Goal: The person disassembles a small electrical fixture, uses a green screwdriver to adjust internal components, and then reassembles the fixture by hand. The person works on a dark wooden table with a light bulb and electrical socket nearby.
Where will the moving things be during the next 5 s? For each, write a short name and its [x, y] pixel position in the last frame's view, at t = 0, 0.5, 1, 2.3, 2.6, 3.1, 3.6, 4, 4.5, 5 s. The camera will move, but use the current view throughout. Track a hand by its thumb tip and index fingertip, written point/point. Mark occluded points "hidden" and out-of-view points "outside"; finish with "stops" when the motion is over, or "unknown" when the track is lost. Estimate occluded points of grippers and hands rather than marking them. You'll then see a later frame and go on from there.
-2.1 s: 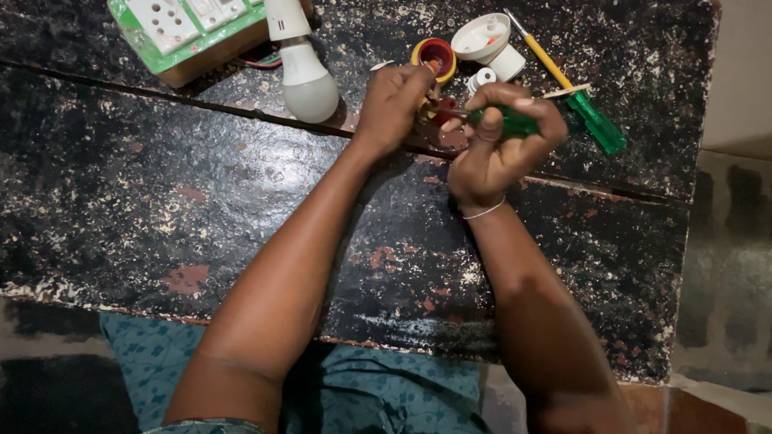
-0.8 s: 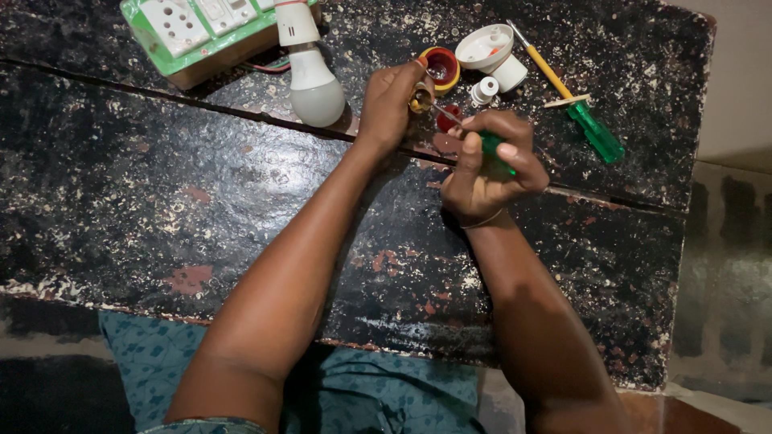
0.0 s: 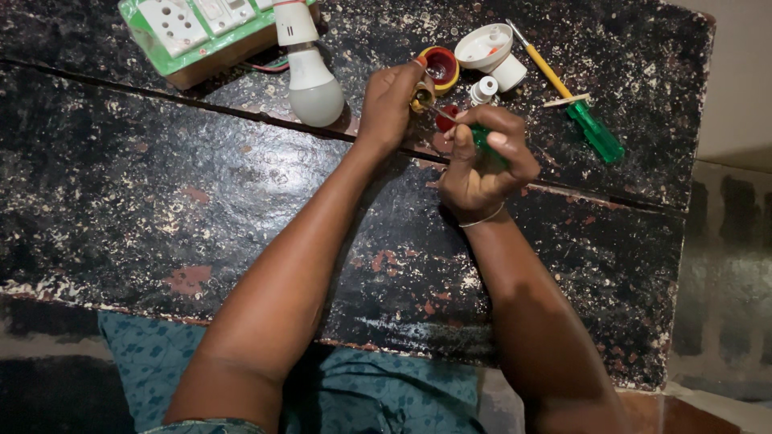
small green screwdriver: [476, 134] [469, 130] [477, 136] [483, 128] [480, 127] [492, 128] [504, 127] [531, 134] [483, 137] [473, 135]
brass and grey lamp holder core: [421, 98] [425, 103] [426, 106] [424, 103] [424, 103] [430, 110] [436, 117] [426, 104] stops
left hand: [416, 62]/[430, 96] [424, 64]/[433, 96] [419, 70]/[421, 88] [417, 63]/[426, 97] [419, 63]/[427, 97] [430, 73]/[428, 106] [438, 81]/[430, 108] [424, 65]/[431, 98] stops
right hand: [460, 129]/[496, 133] [451, 123]/[483, 128] [461, 123]/[488, 123] [460, 121]/[501, 124] [457, 119]/[496, 120] [474, 111]/[507, 111] [486, 110]/[517, 107] [518, 113]/[561, 115] [468, 125]/[501, 139] [460, 123]/[485, 136]

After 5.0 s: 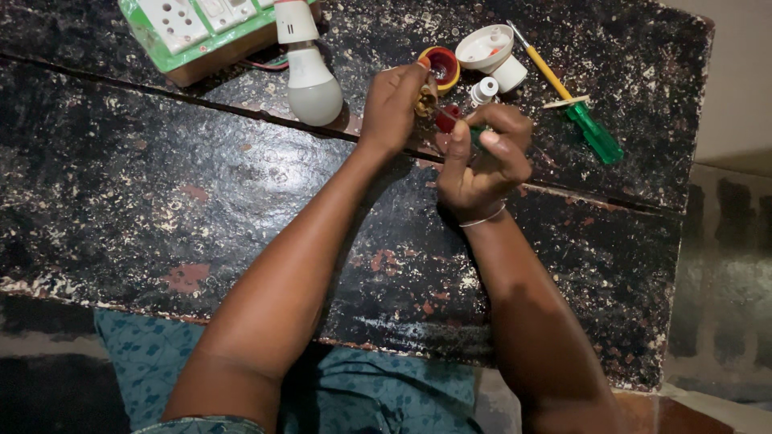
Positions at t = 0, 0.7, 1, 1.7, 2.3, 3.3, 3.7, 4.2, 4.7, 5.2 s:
small green screwdriver: [475, 135] [500, 129] [496, 132] [517, 131] [499, 132] [498, 132] [498, 131] [510, 148] [493, 137] [486, 132]
right hand: [461, 123]/[487, 136] [484, 115]/[524, 117] [480, 121]/[515, 127] [503, 118]/[547, 118] [484, 118]/[518, 123] [482, 120]/[519, 124] [484, 116]/[513, 117] [500, 131]/[539, 148] [479, 125]/[510, 137] [470, 117]/[498, 122]

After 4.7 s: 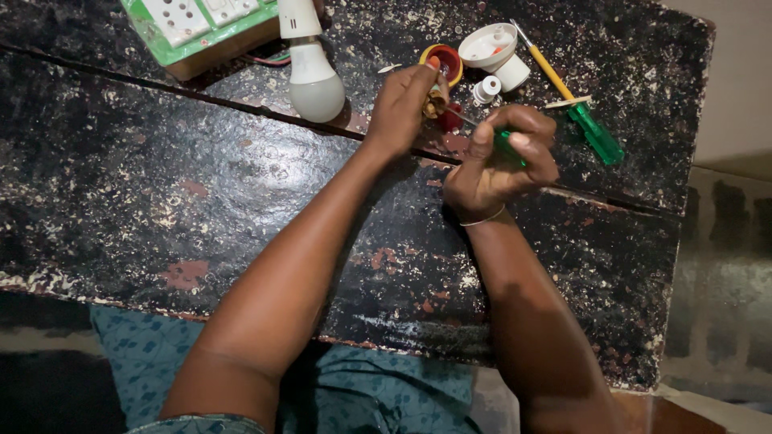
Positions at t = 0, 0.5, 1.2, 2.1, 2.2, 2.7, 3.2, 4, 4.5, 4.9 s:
small green screwdriver: [499, 137] [492, 132] [488, 133] [512, 146] [513, 150] [496, 135] [494, 127] [546, 128] [584, 90] hidden
brass and grey lamp holder core: [433, 105] [438, 109] [444, 115] [429, 103] [429, 103] [434, 108] [437, 111] [425, 95] [415, 86] [412, 75]
left hand: [429, 61]/[443, 100] [437, 68]/[447, 106] [444, 83]/[441, 102] [425, 60]/[436, 99] [425, 61]/[436, 98] [431, 65]/[439, 104] [436, 69]/[436, 103] [422, 44]/[436, 88] [404, 60]/[425, 80] [397, 50]/[421, 61]
right hand: [486, 125]/[517, 138] [476, 117]/[505, 123] [472, 117]/[500, 115] [502, 132]/[539, 146] [501, 134]/[538, 149] [479, 122]/[512, 131] [476, 114]/[511, 110] [532, 111]/[589, 104] [584, 72]/[593, 53] [522, 90]/[528, 87]

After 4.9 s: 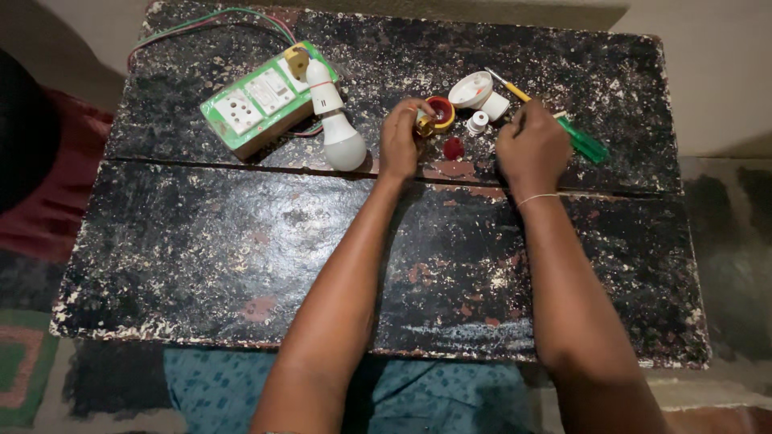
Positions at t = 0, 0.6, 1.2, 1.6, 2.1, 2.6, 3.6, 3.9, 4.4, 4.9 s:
brass and grey lamp holder core: [423, 123] [446, 117] [464, 128] [463, 114] [436, 96] [449, 105] [455, 112] [456, 120] [455, 109] [455, 112]
dark red domed cap: [454, 148] [454, 148] [454, 148] [454, 148] [466, 148] [490, 114] [486, 111] [474, 117] [477, 115] [469, 116]
left hand: [409, 106]/[429, 112] [430, 99]/[452, 100] [456, 118]/[472, 107] [461, 112]/[465, 93] [446, 107]/[434, 82] [448, 104]/[447, 77] [443, 100]/[464, 85] [442, 102]/[458, 84] [447, 97]/[453, 79] [452, 101]/[458, 75]
right hand: [517, 123]/[521, 121] [480, 127]/[487, 119] [474, 135]/[475, 120] [485, 122]/[482, 108] [455, 150]/[465, 130] [486, 113]/[497, 109] [482, 117]/[490, 101] [477, 119]/[480, 104] [498, 113]/[494, 103] [464, 130]/[477, 109]

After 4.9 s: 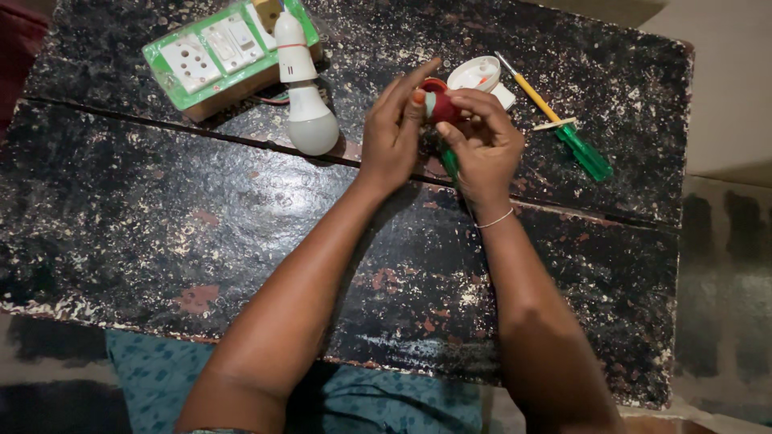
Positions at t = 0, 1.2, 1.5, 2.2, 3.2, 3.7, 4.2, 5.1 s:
brass and grey lamp holder core: [428, 105] [424, 97] [419, 111] [429, 109] [415, 114] [422, 116] [424, 95] [405, 83]
dark red domed cap: [445, 108] [449, 107] [434, 119] [447, 116] [428, 132] [439, 124] [439, 83] [382, 74]
red cylindrical sleeve: [434, 88] [434, 88] [434, 88] [434, 88] [434, 88] [434, 88] [436, 94] [440, 103]
left hand: [425, 93]/[434, 61] [431, 97]/[432, 66] [405, 91]/[423, 107] [418, 93]/[439, 103] [409, 91]/[409, 123] [415, 96]/[413, 120] [434, 103]/[430, 76] [383, 74]/[373, 59]
right hand: [438, 124]/[454, 102] [439, 119]/[457, 93] [424, 131]/[440, 103] [429, 128]/[448, 94] [417, 138]/[431, 113] [433, 128]/[436, 115] [490, 106]/[493, 84] [438, 130]/[433, 113]

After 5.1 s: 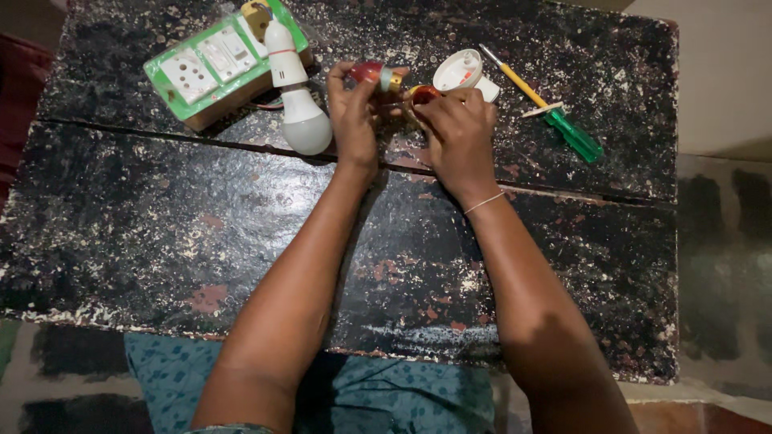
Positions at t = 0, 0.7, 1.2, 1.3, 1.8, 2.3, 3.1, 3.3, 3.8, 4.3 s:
brass and grey lamp holder core: [390, 81] [396, 111] [402, 107] [399, 93] [417, 88] [417, 91] [422, 95] [418, 97] [428, 100] [420, 102]
dark red domed cap: [367, 74] [376, 94] [387, 98] [380, 92] [402, 90] [405, 92] [411, 95] [408, 99] stops
red cylindrical sleeve: [423, 96] [419, 98] [453, 81] [452, 85] [436, 90] [433, 90] [438, 95] [432, 97] [445, 99] [437, 100]
yellow ring: [420, 99] [426, 104] [410, 118] stops
left hand: [368, 73]/[358, 60] [395, 84]/[394, 64] [380, 72]/[402, 70] [368, 77]/[384, 52] [392, 81]/[409, 70] [398, 81]/[417, 70] [403, 84]/[421, 74] [403, 83]/[422, 78] [421, 96]/[426, 64] [412, 93]/[419, 54]
right hand: [425, 124]/[418, 108] [416, 135]/[423, 133] [453, 108]/[452, 110] [454, 112]/[454, 115] [444, 111]/[451, 108] [440, 109]/[450, 103] [428, 111]/[447, 78] [425, 115]/[443, 82] [434, 108]/[455, 78] [426, 114]/[448, 80]

